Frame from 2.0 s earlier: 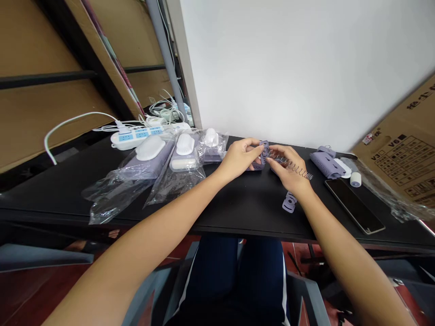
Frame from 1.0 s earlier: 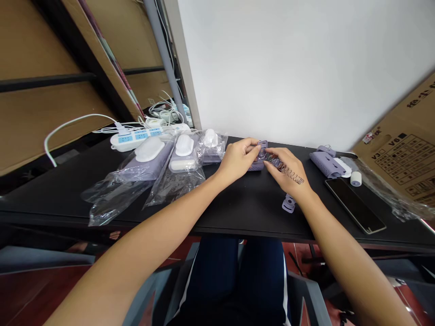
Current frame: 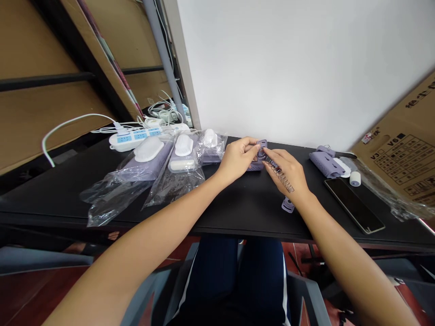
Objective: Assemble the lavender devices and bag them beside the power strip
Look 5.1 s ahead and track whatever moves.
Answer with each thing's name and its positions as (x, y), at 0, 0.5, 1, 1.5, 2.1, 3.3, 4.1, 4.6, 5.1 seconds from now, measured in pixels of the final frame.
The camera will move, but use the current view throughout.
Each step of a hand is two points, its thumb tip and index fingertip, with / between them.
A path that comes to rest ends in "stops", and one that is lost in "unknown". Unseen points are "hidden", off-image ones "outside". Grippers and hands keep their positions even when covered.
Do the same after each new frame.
lavender slotted plate: (262, 149) (262, 149) (263, 149) (263, 148) (265, 149) (265, 152) (269, 159) (271, 158) (266, 157)
metal coil spring: (279, 173) (279, 173) (272, 176) (276, 174) (287, 169) (289, 168) (276, 182) (274, 186) (264, 160)
left hand: (260, 146)/(261, 147) (261, 147)/(261, 148) (263, 150)/(264, 148) (263, 151)/(262, 146) (264, 150)/(265, 148) (262, 151)/(264, 148) (268, 157)/(268, 159) (268, 155)/(273, 155) (266, 153)/(267, 154)
right hand: (267, 164)/(261, 149) (266, 164)/(260, 149) (265, 163)/(261, 149) (266, 162)/(262, 147) (265, 159)/(270, 151) (272, 156)/(273, 145) (272, 161)/(272, 161) (272, 158)/(274, 163) (269, 158)/(270, 159)

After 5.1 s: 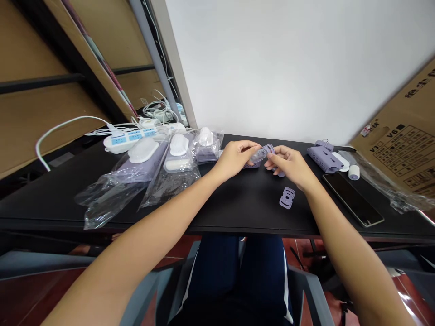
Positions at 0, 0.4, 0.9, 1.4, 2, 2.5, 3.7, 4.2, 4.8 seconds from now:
lavender slotted plate: (262, 153) (269, 153) (320, 139) (322, 135) (315, 136) (317, 135) (317, 137) (309, 137) (299, 135)
metal coil spring: (260, 157) (264, 157) (299, 145) (299, 155) (294, 157) (294, 158) (294, 154) (288, 152) (282, 154)
lavender end cap: (279, 173) (280, 170) (281, 167) (278, 172) (278, 170) (278, 169) (277, 165) (271, 159) (269, 161)
left hand: (262, 149)/(263, 150) (265, 149)/(261, 145) (277, 183)/(281, 171) (275, 185)/(271, 180) (273, 179)/(281, 161) (273, 178)/(281, 160) (272, 174)/(279, 155) (268, 167)/(273, 148) (269, 163)/(270, 149)
right hand: (265, 154)/(267, 155) (273, 141)/(262, 145) (332, 125)/(321, 127) (317, 129)/(311, 123) (310, 132)/(306, 125) (315, 132)/(309, 124) (313, 133)/(308, 125) (304, 137)/(300, 127) (297, 138)/(293, 125)

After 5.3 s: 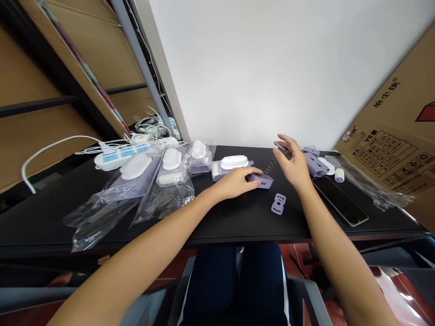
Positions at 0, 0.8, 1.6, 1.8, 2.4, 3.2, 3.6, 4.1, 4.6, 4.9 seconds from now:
lavender slotted plate: (282, 149) (275, 123) (267, 136) (263, 142) (259, 149) (251, 151) hidden hidden hidden hidden
metal coil spring: (271, 166) (267, 139) (275, 146) (275, 148) (271, 151) (265, 153) (264, 156) (262, 157) (264, 163) hidden
lavender end cap: (262, 180) (253, 165) (284, 158) (288, 157) (287, 156) (285, 155) (283, 155) (280, 155) (270, 161) (268, 163)
lavender case with white brush: (232, 166) (232, 166) (235, 167) (235, 170) (232, 157) (235, 158) (235, 158) (236, 159) (245, 164) (247, 164)
left hand: (260, 182)/(263, 174) (256, 168)/(258, 158) (240, 177)/(243, 152) (235, 183)/(244, 154) (234, 169)/(240, 145) (234, 168)/(240, 146) (232, 167)/(239, 146) (234, 168)/(241, 147) (243, 175)/(249, 151) (246, 176)/(251, 151)
right hand: (275, 150)/(277, 136) (259, 153)/(257, 150) (281, 151)/(284, 148) (283, 152)/(285, 147) (281, 153)/(282, 144) (276, 155)/(280, 145) (274, 157)/(278, 146) (270, 159)/(275, 144) (268, 152)/(266, 151) (272, 150)/(264, 151)

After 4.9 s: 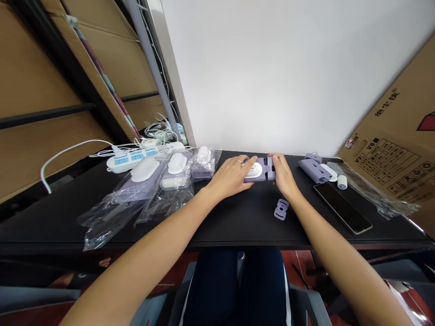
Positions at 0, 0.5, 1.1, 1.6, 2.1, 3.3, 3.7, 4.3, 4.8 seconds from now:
lavender end cap: (271, 168) (271, 168) (272, 169) (272, 170) (268, 170) (269, 169) (268, 173) (268, 178) (262, 187)
right hand: (275, 156)/(267, 157) (275, 156)/(267, 157) (276, 157)/(268, 157) (277, 158)/(269, 157) (274, 158)/(266, 158) (274, 158)/(268, 158) (271, 158)/(263, 160) (262, 167)/(263, 165) (261, 171)/(261, 170)

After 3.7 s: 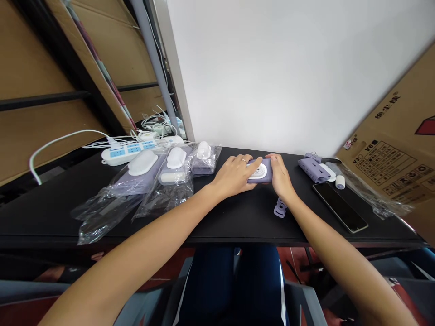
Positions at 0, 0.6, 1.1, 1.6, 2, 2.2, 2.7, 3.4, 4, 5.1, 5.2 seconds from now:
lavender end cap: (269, 170) (269, 176) (262, 185) (251, 185) (240, 177) stops
lavender case with white brush: (256, 170) (252, 171) (253, 171) (253, 172) (244, 165) (241, 164) (233, 163) stops
lavender case with keyhole slots: (313, 170) (313, 170) (313, 170) (313, 170) (307, 165) (304, 163) (284, 169) (284, 169) (284, 169) (266, 179) (268, 171)
lavender end cap: (313, 157) (313, 157) (313, 157) (313, 157) (313, 157) (313, 157) (310, 159) (301, 162) (281, 167) stops
white roller: (340, 182) (340, 182) (340, 182) (340, 182) (340, 182) (340, 182) (340, 182) (340, 182) (340, 182) (345, 144) (323, 145)
left hand: (253, 181)/(260, 158) (248, 180)/(258, 160) (243, 176)/(248, 153) (255, 174)/(258, 164) (242, 162)/(242, 157) (239, 160)/(237, 154) (237, 160)/(237, 155) (237, 161)/(237, 155) (240, 161)/(240, 153) (271, 186)/(266, 158) (268, 184)/(267, 149)
right hand: (272, 156)/(264, 158) (263, 164)/(264, 163) (262, 168)/(261, 167) (259, 168)/(254, 174) (305, 162)/(308, 157) (304, 168)/(309, 161) (317, 156)/(316, 155) (299, 165)/(304, 160) (286, 159)/(289, 158) (345, 144)/(349, 139) (330, 139)/(327, 135)

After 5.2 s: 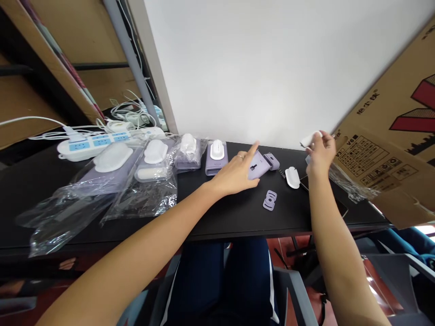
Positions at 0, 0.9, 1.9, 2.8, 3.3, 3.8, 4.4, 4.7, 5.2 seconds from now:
lavender case with keyhole slots: (257, 166) (247, 157) (248, 156) (248, 149) (248, 149) (252, 151) stops
white roller: (310, 139) (264, 155) (261, 156) (260, 142) (258, 140) (262, 140) stops
clear plastic cap: (311, 162) (311, 162) (311, 162) (307, 152) (305, 149) (267, 138) (268, 142) (267, 140) (264, 143)
left hand: (257, 179)/(256, 143) (243, 169)/(252, 140) (239, 165)/(254, 145) (245, 162)/(247, 131) (244, 162)/(245, 131) (250, 165)/(248, 132) stops
right hand: (317, 134)/(314, 130) (269, 147)/(267, 141) (261, 153)/(258, 141) (306, 153)/(311, 148) (299, 147)/(302, 141) (272, 147)/(271, 134) (273, 147)/(270, 136) (271, 148)/(269, 138) (265, 151)/(263, 141)

